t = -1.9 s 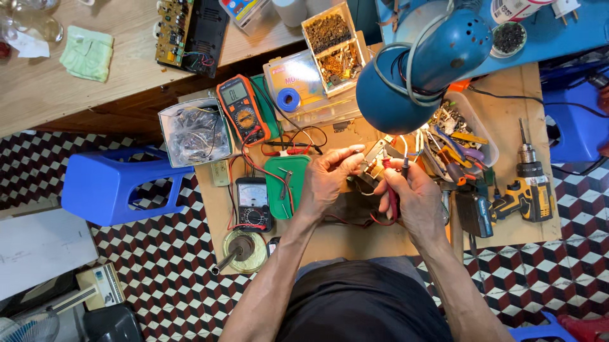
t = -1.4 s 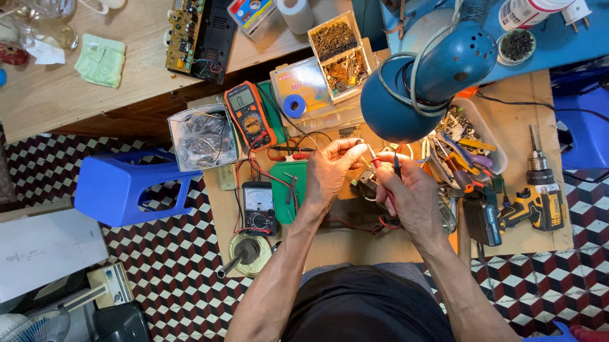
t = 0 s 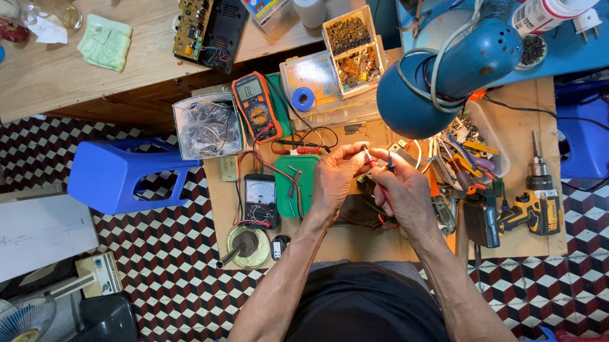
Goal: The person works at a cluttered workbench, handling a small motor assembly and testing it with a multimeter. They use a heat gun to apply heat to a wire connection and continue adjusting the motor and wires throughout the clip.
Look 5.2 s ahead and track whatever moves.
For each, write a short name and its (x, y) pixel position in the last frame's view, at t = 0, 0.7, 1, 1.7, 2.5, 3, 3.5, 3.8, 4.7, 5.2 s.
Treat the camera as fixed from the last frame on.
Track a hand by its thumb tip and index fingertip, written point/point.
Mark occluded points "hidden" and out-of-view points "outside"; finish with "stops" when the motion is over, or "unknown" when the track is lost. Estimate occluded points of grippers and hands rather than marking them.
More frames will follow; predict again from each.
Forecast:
red multimeter probe: (381, 182) (378, 193) (378, 194) (365, 211) (362, 213) (361, 212) (360, 221) (360, 222) (362, 227) (361, 228)
black multimeter probe: (390, 165) (384, 177) (388, 181) (376, 192) (372, 196) (378, 208) (380, 212) (380, 213) stops
left hand: (362, 155)/(365, 145) (366, 164)/(366, 152) (363, 164)/(366, 153) (359, 185)/(363, 175) (357, 188)/(361, 177) (359, 191)/(362, 182) (358, 193)/(362, 184) (358, 194)/(362, 184) stops
right hand: (375, 171)/(369, 154) (371, 181)/(375, 161) (378, 183)/(381, 166) (375, 187)/(367, 174) (372, 192)/(364, 180) (373, 195)/(366, 184) (374, 196)/(367, 185) (374, 196)/(367, 186) stops

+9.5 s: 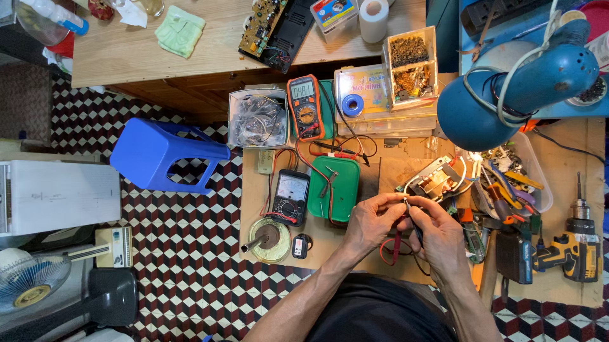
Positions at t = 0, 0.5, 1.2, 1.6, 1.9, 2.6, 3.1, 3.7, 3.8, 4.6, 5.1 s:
red multimeter probe: (397, 239) (397, 240) (397, 240) (397, 240) (397, 240) (396, 240) (396, 239) (392, 233) (388, 237) (488, 312) (530, 306)
black multimeter probe: (418, 231) (418, 230) (417, 230) (417, 229) (418, 230) (418, 230) (417, 228) (423, 233) (440, 240) (516, 310) (557, 297)
small motor assembly with white wires: (437, 179) (437, 179) (438, 179) (437, 178) (438, 179) (438, 179) (438, 178) (458, 188) stops
left hand: (402, 206)/(406, 197) (401, 206)/(406, 196) (401, 206)/(405, 196) (400, 206)/(405, 196) (401, 206)/(405, 196) (400, 205)/(405, 196) (401, 205)/(405, 195) (388, 207)/(386, 193) (384, 210)/(386, 203) (515, 270)/(506, 266) (548, 292)/(534, 295)

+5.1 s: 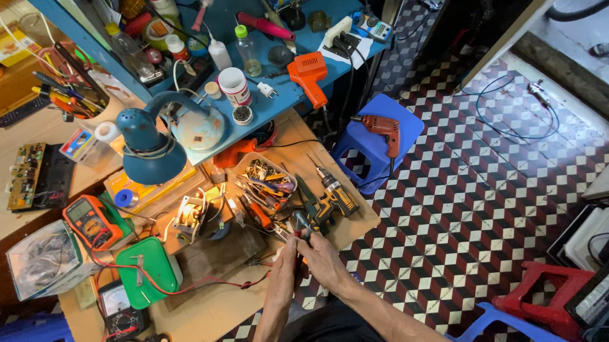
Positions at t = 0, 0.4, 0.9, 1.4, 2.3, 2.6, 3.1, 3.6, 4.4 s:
red multimeter probe: (297, 256) (254, 242) (245, 222) (251, 243) (285, 195) (281, 216) (225, 252) (241, 246) (223, 268)
black multimeter probe: (302, 239) (269, 243) (233, 209) (256, 237) hidden hidden (231, 258) (239, 256) (212, 277)
black power cord with plug: (306, 142) (306, 142) (306, 142) (318, 151) (332, 181) (377, 190) (376, 216) (375, 241) (251, 248)
left hand: (289, 240)/(305, 247) (263, 244)/(279, 252) (255, 220)/(263, 231) (266, 237)/(271, 242) (294, 187)/(309, 185) (285, 207)/(299, 211) (236, 251)/(243, 261) (243, 251)/(242, 249) (216, 270)/(231, 257)
right hand: (299, 238)/(297, 244) (323, 207)/(316, 210) (296, 164)/(298, 160) (284, 160)/(286, 151) (328, 159)/(320, 173) (384, 164)/(373, 171) unknown

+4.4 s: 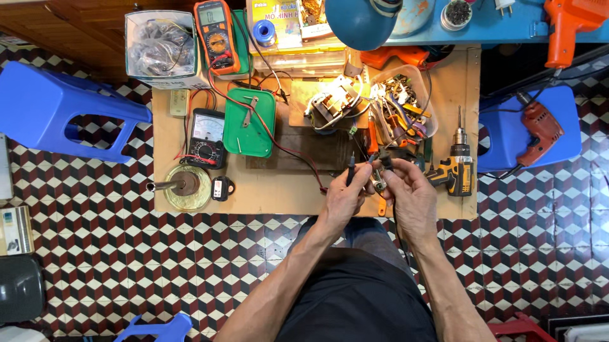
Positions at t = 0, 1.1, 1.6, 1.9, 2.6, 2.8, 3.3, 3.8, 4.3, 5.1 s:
red multimeter probe: (367, 171) (366, 147) (365, 156) (364, 161) (363, 172) (359, 176) (354, 177) hidden hidden hidden
black multimeter probe: (350, 173) (382, 155) (383, 143) (384, 127) (376, 154) (374, 155) (367, 160) (363, 186) (352, 199) (339, 205)
black power cord with plug: (387, 164) (374, 135) (374, 129) (378, 129) (382, 150) (380, 151) (377, 154) (382, 157) (366, 175) (356, 181)
orange soldering heat gun: (394, 56) (394, 56) (394, 56) (394, 56) (394, 56) (394, 56) (394, 56) (397, 56) (400, 56) (415, 59)
left hand: (365, 170)/(376, 164) (358, 137)/(358, 121) (366, 131)/(370, 128) (369, 130)/(370, 133) (372, 138)/(374, 142) (371, 139)/(373, 143) (371, 142)/(373, 145) (371, 152)/(375, 158) (351, 175)/(355, 178) (341, 181)/(345, 185)
right hand: (388, 174)/(391, 161) (384, 134)/(374, 134) (374, 142)/(375, 130) (386, 133)/(393, 118) (372, 157)/(364, 176) (370, 154)/(362, 174) (364, 159)/(360, 170) (435, 140)/(424, 151) (391, 47)/(398, 35) (416, 56)/(421, 48)

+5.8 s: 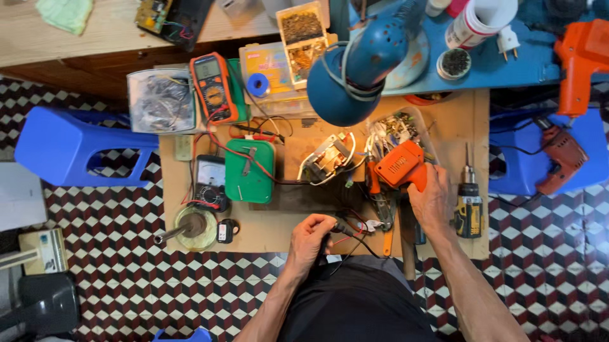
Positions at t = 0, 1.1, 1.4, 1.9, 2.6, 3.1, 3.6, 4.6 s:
red multimeter probe: (328, 231) (296, 229) (302, 228) (313, 231) (321, 226) (321, 226) (321, 225) (330, 227)
black multimeter probe: (324, 244) (290, 240) (296, 237) (308, 239) (313, 233) (313, 233) (314, 230) (326, 236)
black power cord with plug: (343, 227) (309, 223) (315, 220) (324, 223) (330, 221) (330, 220) (332, 218) (349, 216)
orange soldering heat gun: (402, 165) (381, 182) (377, 180) stops
left hand: (333, 222)/(336, 225) (300, 218)/(304, 220) (308, 217)/(311, 218) (313, 215)/(314, 216) (319, 212)/(319, 215) (318, 213)/(319, 215) (321, 209)/(321, 212) (341, 208)/(339, 210)
right hand: (413, 184)/(427, 162) (397, 198)/(406, 175) (395, 196)/(404, 174) (395, 191)/(402, 169) stops

